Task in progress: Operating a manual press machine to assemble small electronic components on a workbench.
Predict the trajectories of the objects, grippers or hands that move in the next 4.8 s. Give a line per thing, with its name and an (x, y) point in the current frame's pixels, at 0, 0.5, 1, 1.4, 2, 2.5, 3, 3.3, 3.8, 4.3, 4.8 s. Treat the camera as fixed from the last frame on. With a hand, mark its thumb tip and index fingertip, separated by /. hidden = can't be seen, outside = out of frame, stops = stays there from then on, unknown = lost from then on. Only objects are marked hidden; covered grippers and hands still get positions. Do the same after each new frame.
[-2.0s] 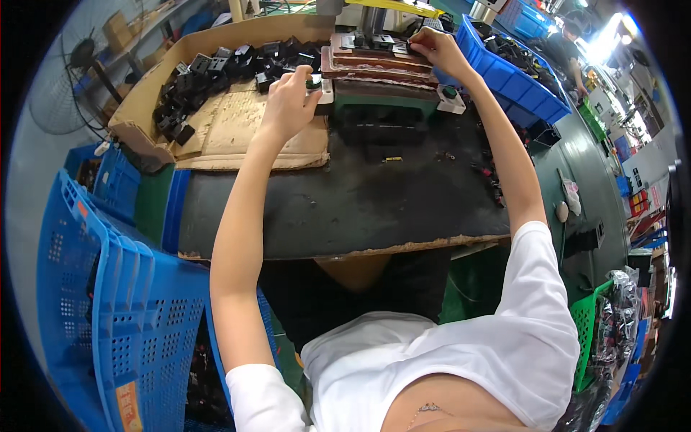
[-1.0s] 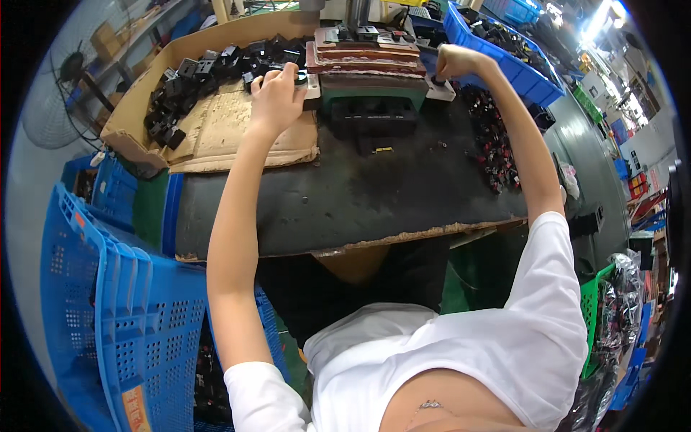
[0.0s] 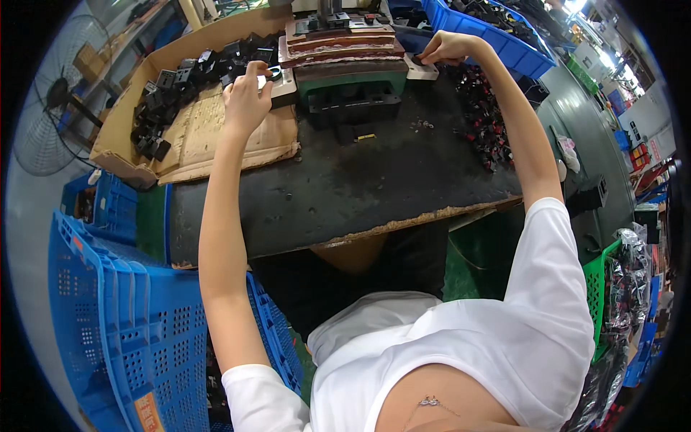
black socket faceplate panel: (337, 24) (337, 24) (337, 24) (337, 24) (337, 24) (337, 24) (337, 24) (335, 24) (336, 18) (341, 65) (386, 56)
left hand: (267, 80)/(262, 66) (271, 83)/(269, 69) (263, 77)/(264, 63) (264, 80)/(268, 64) (266, 81)/(271, 69) (267, 80)/(270, 64) (261, 75)/(259, 57) (263, 76)/(260, 58) (272, 73)/(275, 56) (331, 80)/(305, 70) (335, 91)/(330, 65)
right hand: (426, 63)/(423, 60) (426, 62)/(421, 57) (425, 62)/(422, 59) (426, 63)/(423, 60) (425, 63)/(423, 60) (424, 62)/(424, 61) (406, 34)/(406, 33) (349, 20)/(350, 9) (341, 23)/(335, 10) (356, 87)/(352, 48) (423, 48)/(392, 43)

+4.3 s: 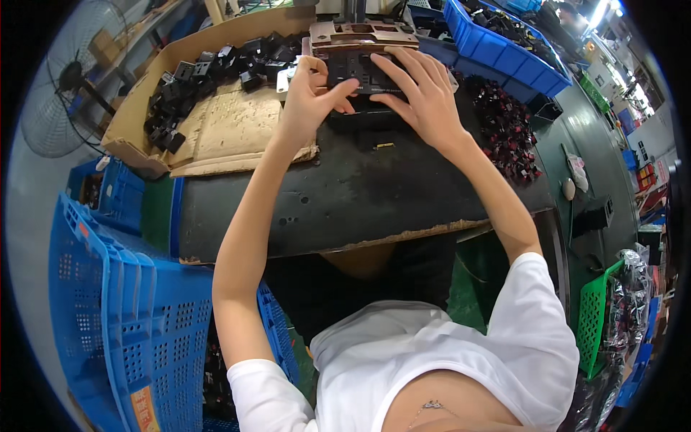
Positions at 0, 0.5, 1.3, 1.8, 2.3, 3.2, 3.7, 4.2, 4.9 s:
black socket faceplate panel: (367, 71) (424, 66) (401, 84) (396, 82) (397, 69) (393, 68) (393, 69) (383, 84) (388, 83)
left hand: (357, 85)/(331, 73) (360, 97)/(356, 69) (347, 67)/(367, 75) (362, 89)/(352, 63) (354, 89)/(350, 57) (349, 89)/(348, 56) (347, 85)/(341, 53) (330, 65)/(331, 60) (324, 63)/(334, 66)
right hand: (381, 95)/(381, 55) (450, 61)/(420, 54) (394, 107)/(403, 70) (408, 84)/(426, 48) (415, 81)/(422, 56) unknown

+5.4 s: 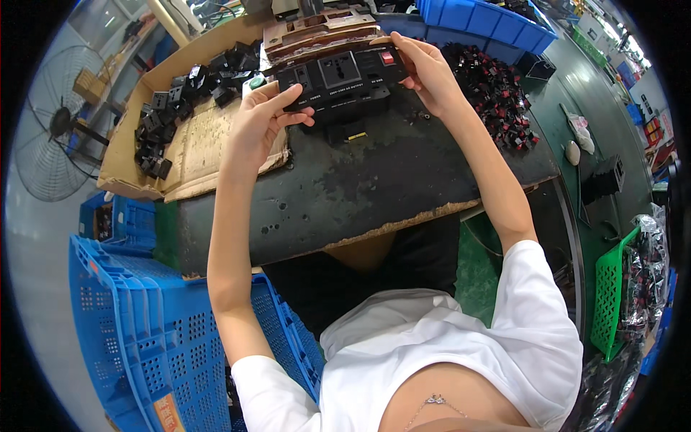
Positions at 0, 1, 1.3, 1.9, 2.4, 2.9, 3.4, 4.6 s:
black socket faceplate panel: (341, 101) (341, 101) (338, 99) (336, 97) (314, 91) (299, 24) (311, 21) (319, 22)
black square socket module: hidden hidden hidden (224, 101) (230, 97) (227, 107) (218, 112) (187, 108)
left hand: (296, 86)/(301, 88) (167, 83)/(170, 67) (225, 102)/(205, 89) (214, 98)/(204, 106) (244, 101)/(216, 88) (238, 107)/(219, 98) (224, 116)/(205, 103) (194, 100)/(171, 102)
right hand: (395, 36)/(386, 51) (366, 79)/(362, 78) (356, 110)/(351, 97) (356, 92)/(353, 84) (352, 70)/(336, 60) (323, 25)/(319, 18) (342, 15)/(338, 6) (456, 46)/(461, 44)

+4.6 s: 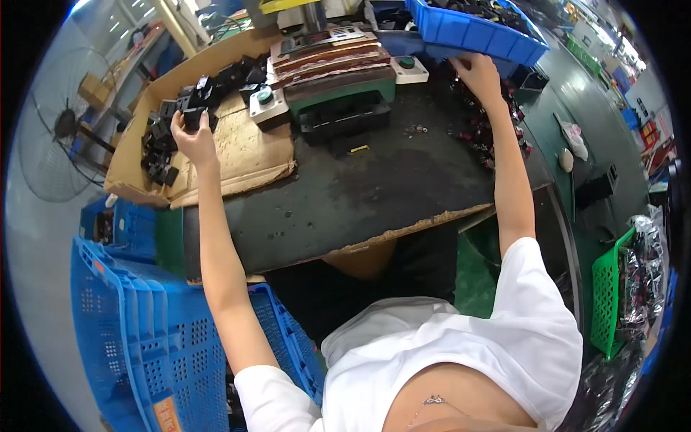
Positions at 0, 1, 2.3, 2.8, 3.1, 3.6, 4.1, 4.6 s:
black square socket module: (194, 119) (300, 26) hidden hidden hidden hidden hidden hidden
small glossy black insert: (358, 147) (358, 147) hidden hidden (361, 150) (360, 122) (279, 34) (282, 41)
left hand: (201, 112)/(178, 113) (307, 31)/(299, 12) (364, 139)/(363, 128) (343, 155)/(357, 141) (359, 159)/(362, 145) (353, 137)/(358, 115) (283, 39)/(276, 27) (283, 44)/(280, 34)
right hand: (451, 61)/(456, 59) (459, 81)/(457, 72) (429, 63)/(422, 56) (427, 72)/(420, 60) (429, 74)/(422, 59) (426, 75)/(419, 59) (421, 77)/(413, 62) (421, 77)/(414, 63)

